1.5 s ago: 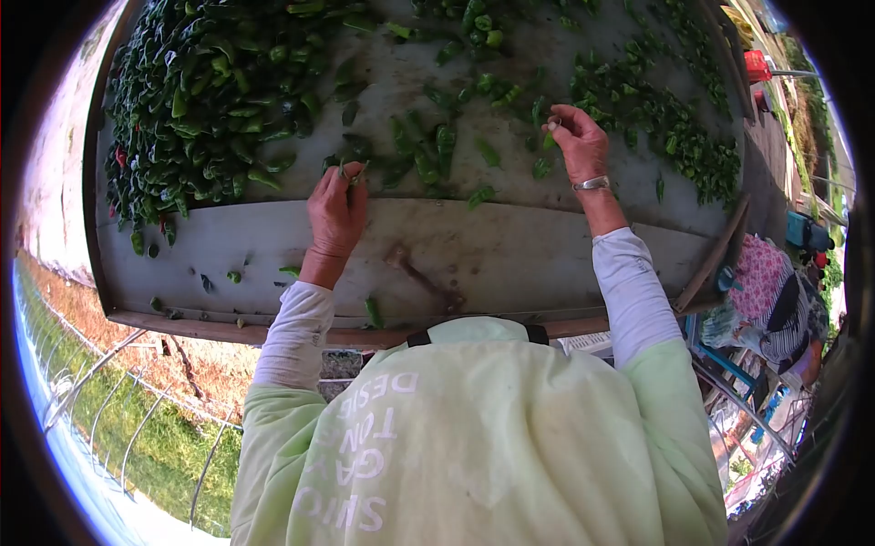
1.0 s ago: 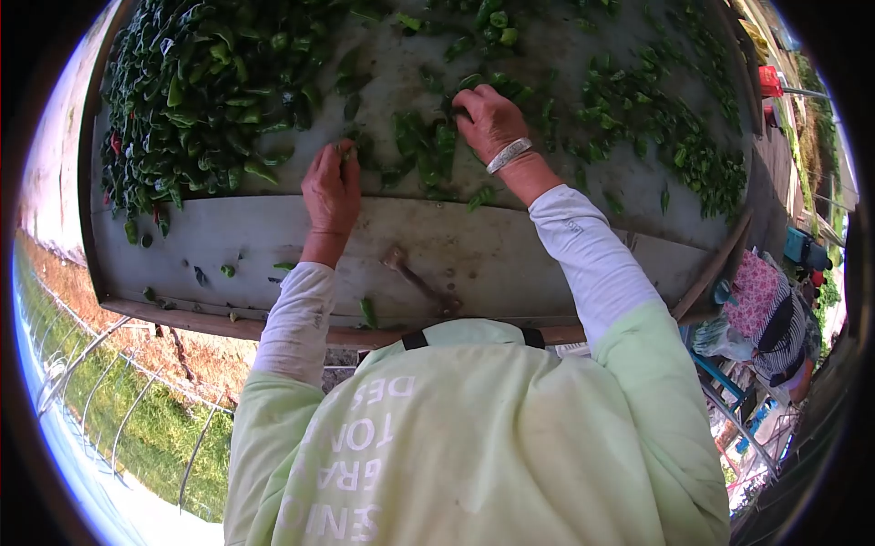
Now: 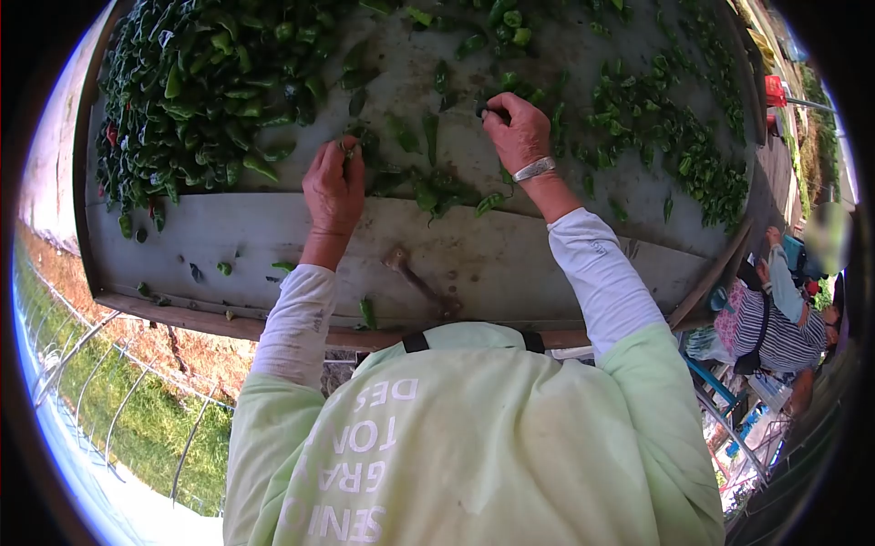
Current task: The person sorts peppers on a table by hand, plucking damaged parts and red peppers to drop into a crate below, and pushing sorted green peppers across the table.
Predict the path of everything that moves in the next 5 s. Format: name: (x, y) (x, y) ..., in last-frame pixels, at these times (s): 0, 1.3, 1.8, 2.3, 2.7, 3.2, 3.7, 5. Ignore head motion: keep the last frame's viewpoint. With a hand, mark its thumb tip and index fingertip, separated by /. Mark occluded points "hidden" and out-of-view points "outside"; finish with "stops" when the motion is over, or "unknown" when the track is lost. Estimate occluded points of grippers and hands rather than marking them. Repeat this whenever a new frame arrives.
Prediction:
handful of pepper leaves and scraps: (350, 147) (300, 188) (392, 240) (285, 160) (315, 156) (407, 162) (418, 136) (448, 112)
left hand: (356, 151)/(353, 145) (291, 188)/(296, 172) (385, 209)/(385, 248) (295, 161)/(298, 146) (314, 160)/(316, 142) (405, 137)/(416, 133) (411, 107)/(426, 115) (451, 110)/(460, 109)
right hand: (488, 116)/(489, 109) (526, 182)/(519, 173) (432, 248)/(415, 214) (500, 152)/(503, 128) (504, 70)/(502, 69) (427, 153)/(415, 135) (541, 53)/(545, 48) (535, 84)/(531, 85)

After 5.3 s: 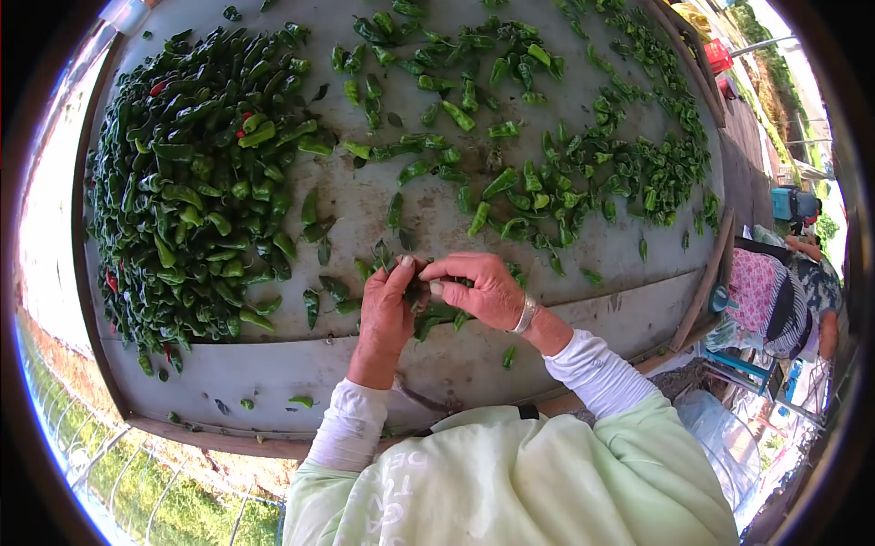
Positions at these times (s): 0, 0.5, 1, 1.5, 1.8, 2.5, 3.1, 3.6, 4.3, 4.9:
handful of pepper leaves and scraps: (412, 284) (410, 315) (412, 332) (423, 349) (368, 285) (400, 236) (310, 341) (253, 475) hidden hidden
damaged green pepper: hidden hidden hidden hidden hidden hidden (463, 206) (461, 159) (329, 237) (586, 417)
left hand: (407, 259)/(419, 264) (401, 280)/(416, 307) (408, 292)/(420, 321) (428, 322)/(425, 356) (386, 277)/(401, 291) (395, 233)/(392, 226) (305, 339)/(309, 328) (241, 485)/(219, 486) (297, 310)/(273, 287) (297, 307)/(276, 287)
right hand: (438, 283)/(433, 272) (435, 313)/(431, 300) (449, 298)/(452, 320) (457, 347)/(456, 356) (488, 171)/(496, 177) (517, 156)/(517, 154) (439, 216)/(440, 207) (453, 167)/(454, 160) (338, 255)/(336, 249) (574, 425)/(573, 421)

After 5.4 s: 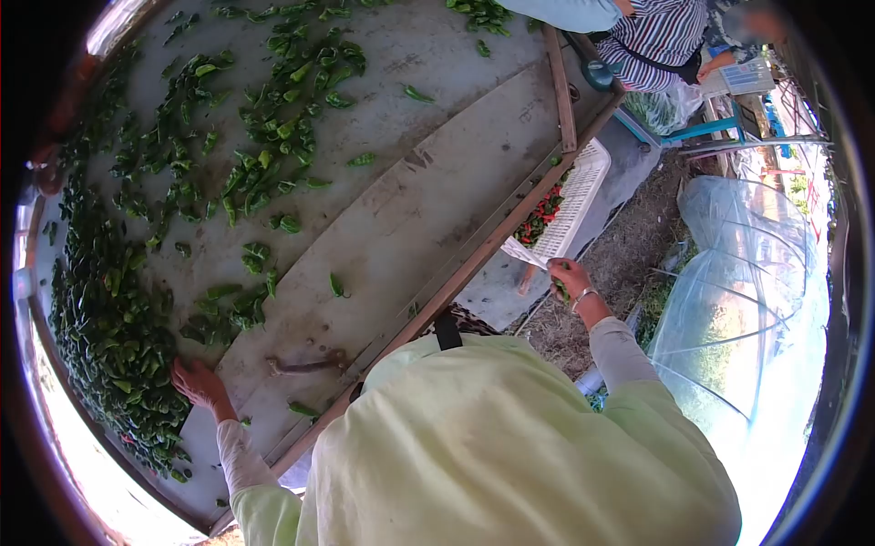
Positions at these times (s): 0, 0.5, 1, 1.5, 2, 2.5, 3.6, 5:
small green pepper with stem: (317, 182) (317, 182) (318, 206) (318, 299) (313, 315) (323, 276) hidden hidden
small batch of green peppers: (232, 303) (232, 303) (232, 303) (232, 303) (232, 303) (232, 303) hidden (254, 257)
left hand: (193, 358)/(176, 355) (191, 363)/(174, 360) (193, 362)/(174, 359) (273, 322)/(241, 295) (300, 327)/(306, 305) (268, 311)/(299, 288) (302, 265)/(303, 235) (282, 267)/(218, 249)
right hand: (549, 267)/(548, 266) (369, 178)/(368, 166) (307, 196)/(307, 198) (325, 283)/(308, 285) (331, 312)/(304, 321) (334, 306)/(309, 306) (506, 340)/(498, 327) (354, 186)/(356, 146)

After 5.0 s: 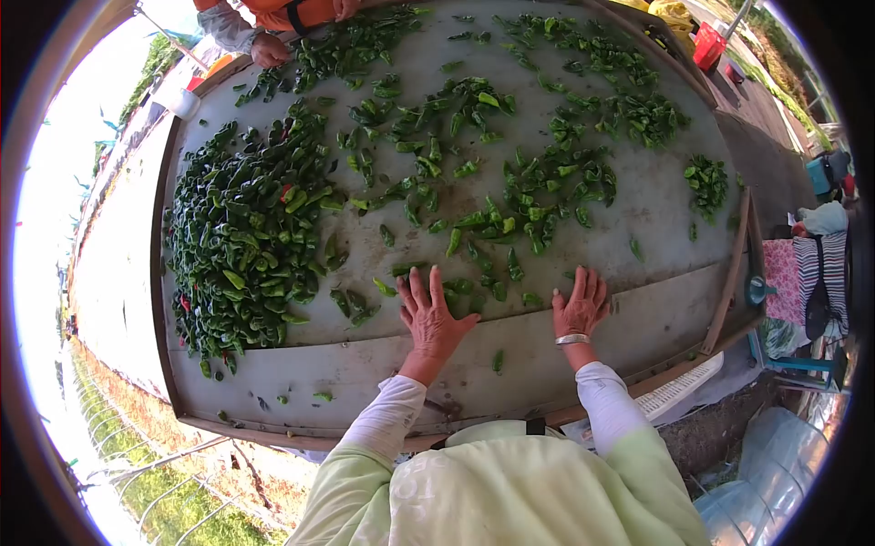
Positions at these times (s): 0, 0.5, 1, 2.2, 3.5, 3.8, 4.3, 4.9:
small batch of green peppers: (440, 287) (523, 158) (580, 176) stops
cluster of green peppers: (451, 112) (451, 112) (468, 101) (547, 124) stops
small dark pepper scraps: hidden hidden hidden (423, 110) (448, 114) (497, 124) (512, 157) (515, 165)
left hand: (472, 320)/(432, 268) (512, 171)/(486, 124) (476, 107)/(452, 79) (467, 173)/(475, 160) (472, 131)/(471, 124) (489, 126)/(493, 122) (506, 165)/(514, 162) (511, 169)/(518, 163)

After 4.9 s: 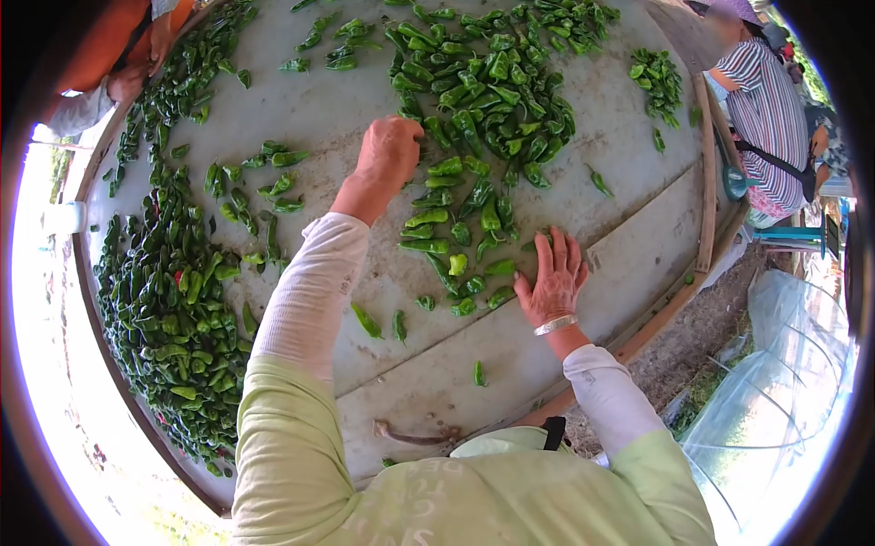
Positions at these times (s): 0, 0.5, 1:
small dark pepper scraps: (413, 136) (380, 171) (243, 209)
left hand: (412, 141)/(419, 129) (385, 182)/(391, 169) (259, 210)/(263, 202)

